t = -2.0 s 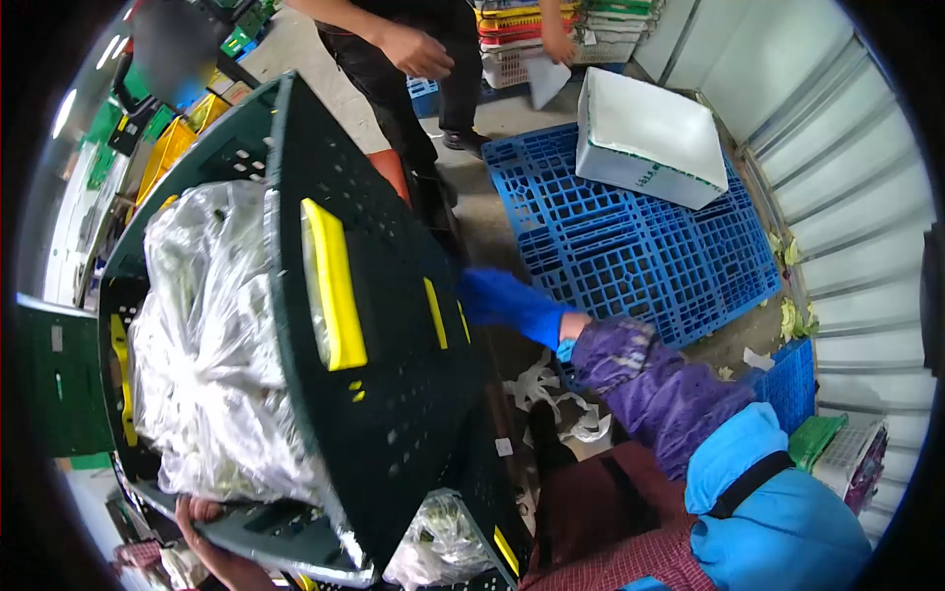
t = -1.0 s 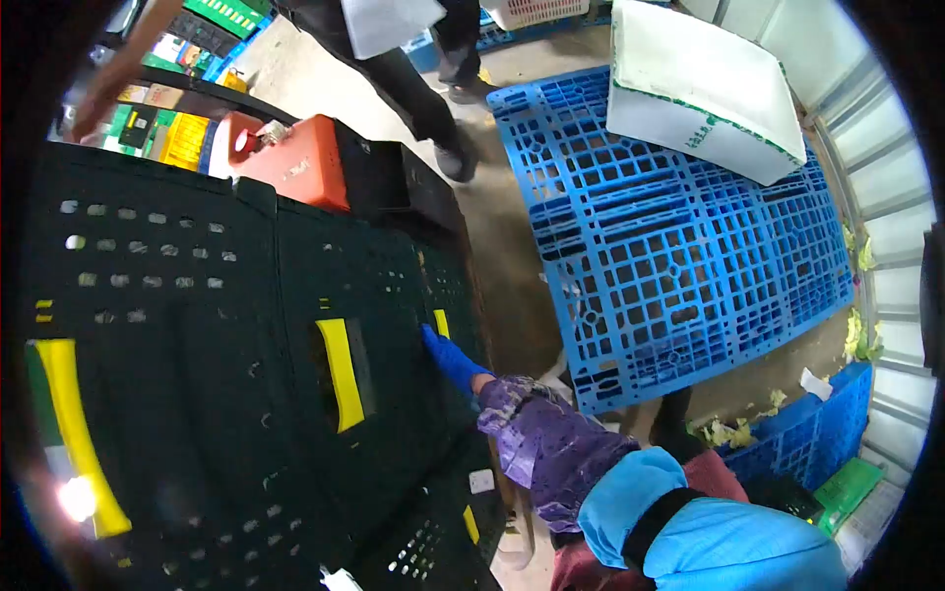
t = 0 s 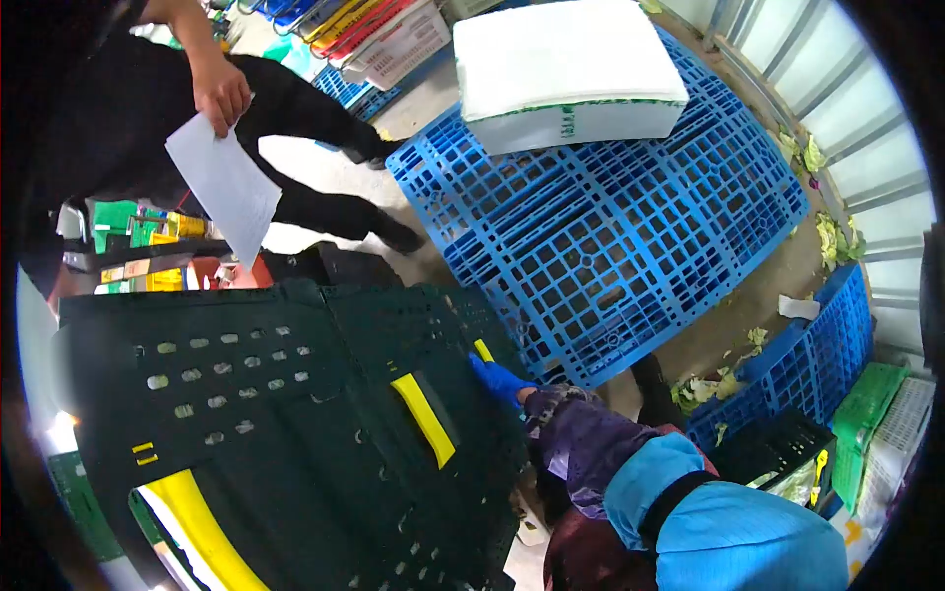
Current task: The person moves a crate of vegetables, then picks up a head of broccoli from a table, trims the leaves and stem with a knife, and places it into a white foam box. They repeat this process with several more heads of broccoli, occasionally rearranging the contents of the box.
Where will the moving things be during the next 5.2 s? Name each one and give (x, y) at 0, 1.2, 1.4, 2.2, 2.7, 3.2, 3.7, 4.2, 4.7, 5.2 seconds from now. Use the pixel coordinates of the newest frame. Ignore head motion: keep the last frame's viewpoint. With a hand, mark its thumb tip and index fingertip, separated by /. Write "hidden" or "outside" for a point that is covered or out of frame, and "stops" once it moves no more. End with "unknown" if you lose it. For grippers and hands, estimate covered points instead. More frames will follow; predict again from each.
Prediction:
stack of three dark green crates with bagged greens: (295, 436) (545, 309) (538, 221) (579, 422) (622, 361) (563, 215) (621, 287) stops
right hand: (468, 360)/(476, 365) (752, 292)/(739, 305) (837, 315)/(822, 311) unknown

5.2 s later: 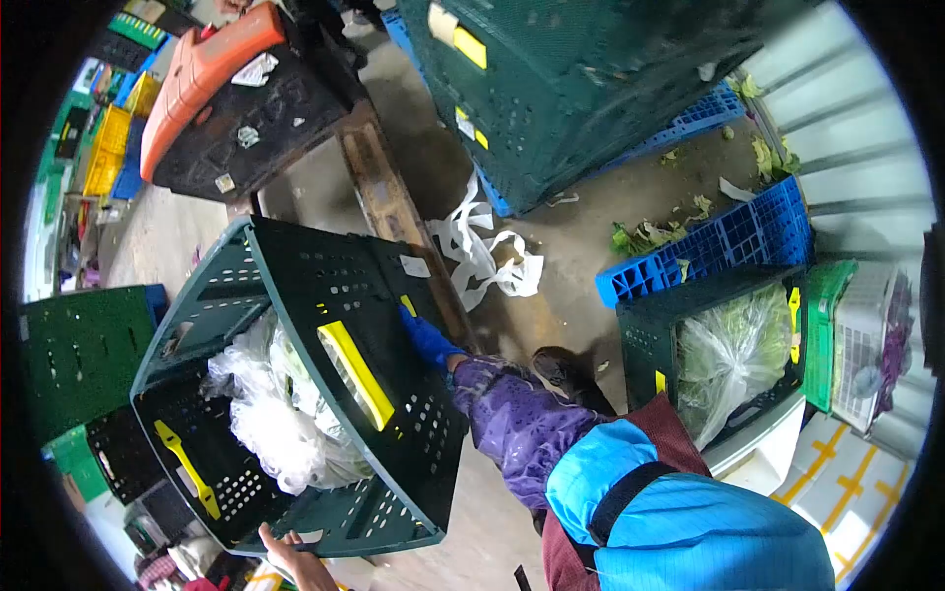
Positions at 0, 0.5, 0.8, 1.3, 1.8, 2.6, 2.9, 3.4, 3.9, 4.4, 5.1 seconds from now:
stack of two dark green crates with bagged greens: (303, 392) (363, 458) (410, 470) (472, 529) (507, 561) (571, 568) (600, 569) (603, 586) (617, 589) (615, 588) (607, 577)
left hand: (259, 525)/(275, 530) outside unknown
right hand: (401, 322)/(401, 306) (511, 427)/(499, 414) (548, 456)/(543, 439) (577, 514)/(576, 498) (600, 541)/(605, 527) (621, 571)/(610, 569) (629, 575)/(618, 572) outside outside outside outside

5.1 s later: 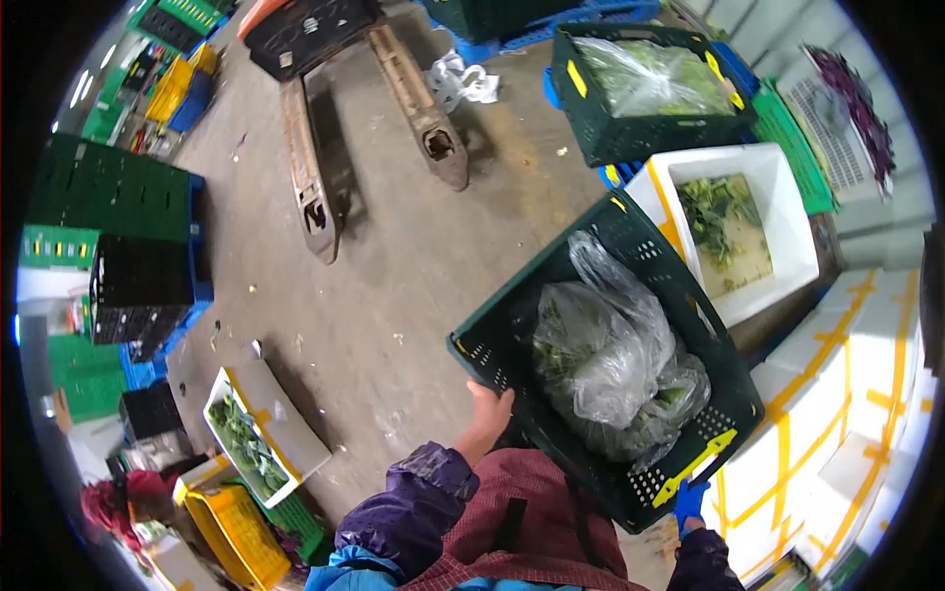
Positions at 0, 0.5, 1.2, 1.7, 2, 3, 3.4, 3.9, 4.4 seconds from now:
stack of two dark green crates with bagged greens: (608, 362) (641, 341) (614, 310) stops
left hand: (509, 391)/(483, 375) (555, 309)/(533, 294) (414, 568)/(411, 561) outside outside outside outside outside outside
right hand: (682, 484)/(705, 483) (681, 468)/(689, 470) (690, 486)/(690, 462) (676, 471)/(677, 479) (642, 525)/(648, 520) outside outside outside outside

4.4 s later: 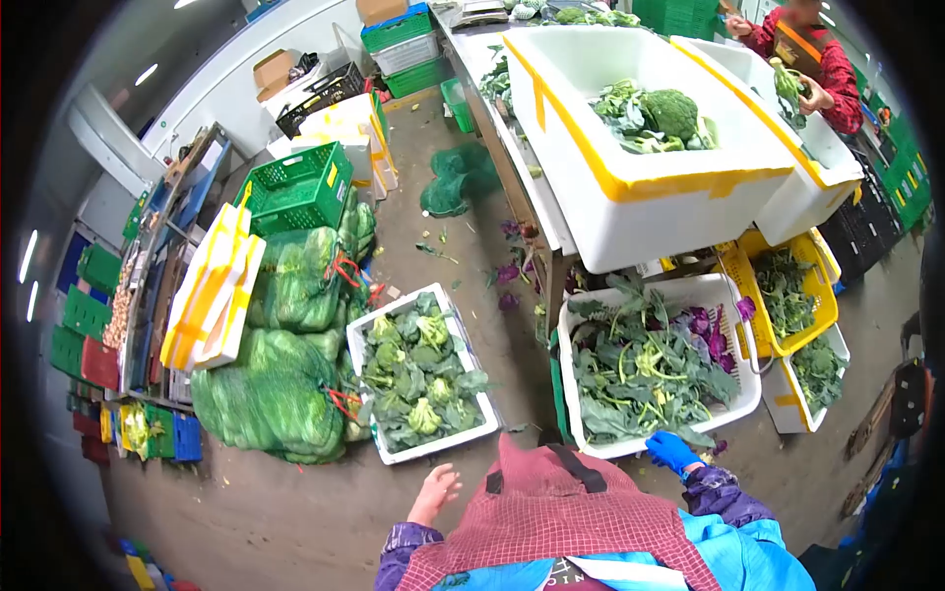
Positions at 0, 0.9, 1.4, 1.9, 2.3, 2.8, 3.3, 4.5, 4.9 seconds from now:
knife with wooden handle: hidden (492, 92) (495, 89) (497, 87) (507, 95) hidden hidden (493, 47) (492, 44)
large broccoli head: (667, 114) (667, 114) (667, 114) (667, 114) (667, 114) (667, 114) (684, 121) (522, 43) (520, 43)
left hand: (447, 474)/(443, 465) (401, 237)/(401, 239) (406, 139)/(408, 142) (460, 68)/(465, 70) (519, 22)/(529, 26) (609, 35)/(623, 38) (665, 123)/(702, 118) (514, 36)/(532, 33) (504, 37)/(527, 34)
right hand: (648, 444)/(649, 450) (480, 177)/(483, 186) (492, 105)/(500, 95) (497, 108)/(505, 106) (492, 103)/(507, 109) (503, 130)/(507, 143) (499, 159)/(514, 161) (512, 45)/(521, 54) (508, 44)/(512, 52)

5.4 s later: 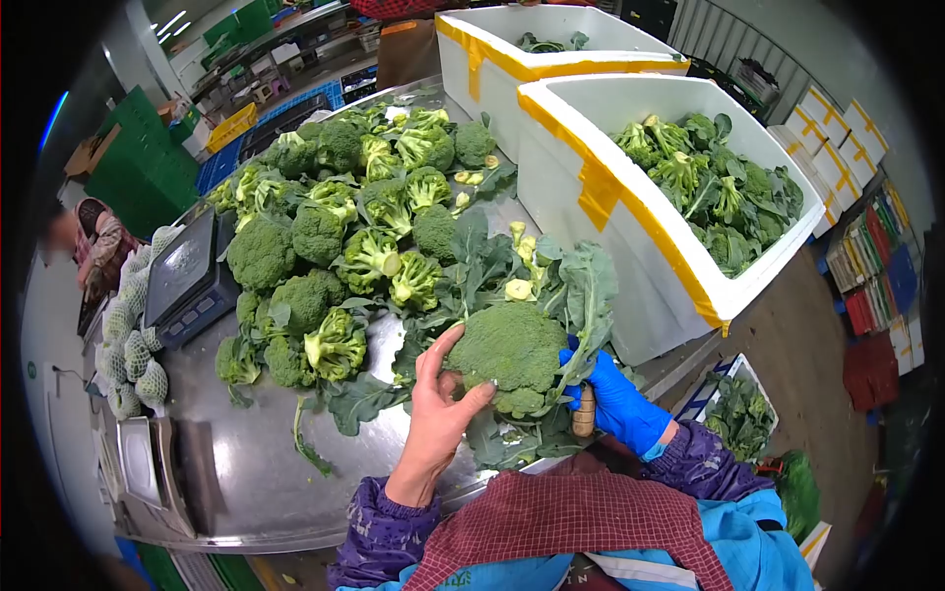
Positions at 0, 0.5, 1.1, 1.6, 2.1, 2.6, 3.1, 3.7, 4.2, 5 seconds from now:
knife with wooden handle: (585, 399) (539, 418) (554, 402) (566, 388) (547, 369) (545, 410) (598, 321) (581, 344) (583, 346) (638, 370)
large broccoli head: (509, 358) (500, 379) (485, 413) (475, 419) (476, 391) (475, 426) (483, 391) (496, 363) (498, 361) (380, 156)
left hand: (491, 388)/(456, 331) (474, 380)/(471, 362) (482, 430)/(455, 384) (487, 425)/(464, 357) (502, 403)/(453, 338) (486, 445)/(492, 361) (486, 397)/(477, 346) (472, 342)/(518, 344) (483, 349)/(504, 333) (416, 115)/(417, 115)
right hand: (572, 359)/(565, 351) (545, 429)/(519, 398) (579, 377)/(569, 354) (576, 393)/(567, 374) (542, 386)/(554, 384) (578, 427)/(582, 408) (574, 305)/(563, 321) (583, 322)/(560, 355) (588, 326)/(556, 350) (640, 383)/(628, 399)

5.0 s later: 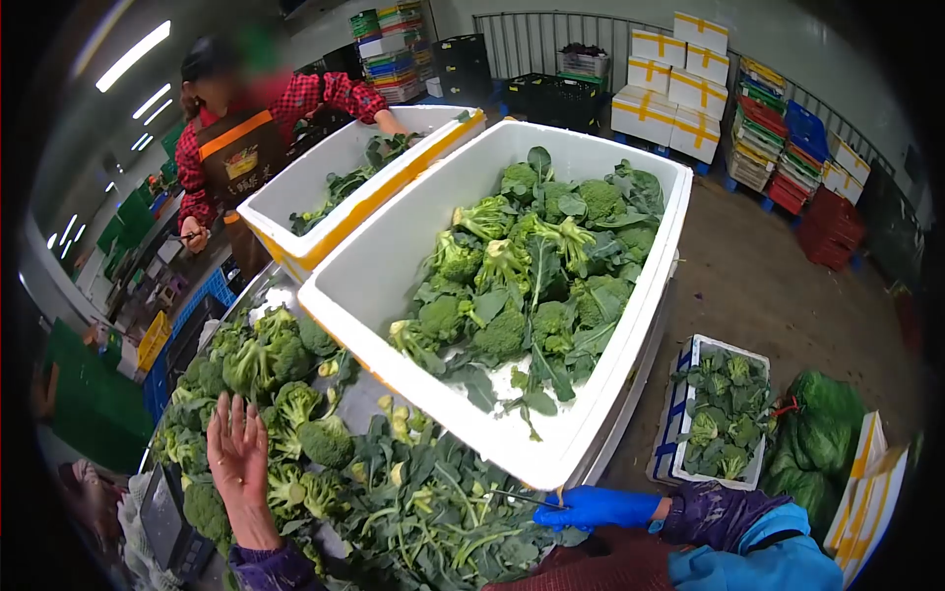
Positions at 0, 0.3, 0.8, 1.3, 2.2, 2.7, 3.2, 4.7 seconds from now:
knife with wooden handle: (539, 501) (546, 501) (558, 502) (569, 503) (430, 545) (452, 504) (449, 507) outside
leafy broccoli head: (502, 270) (502, 270) (506, 259) (379, 257) (396, 552) (415, 532) (424, 542) outside
left hand: (212, 416)/(222, 396) (358, 271)/(369, 269) (503, 263)/(505, 238) (337, 287)/(330, 263) (400, 575)/(385, 552) (356, 563)/(329, 543) (328, 579)/(311, 557) outside/(352, 575)
right hand: (539, 519)/(545, 525) (569, 500)/(555, 488) (595, 474)/(577, 475) (579, 512)/(571, 513) (405, 551)/(421, 548) (432, 537)/(440, 512) (435, 557)/(440, 513) outside/(429, 582)

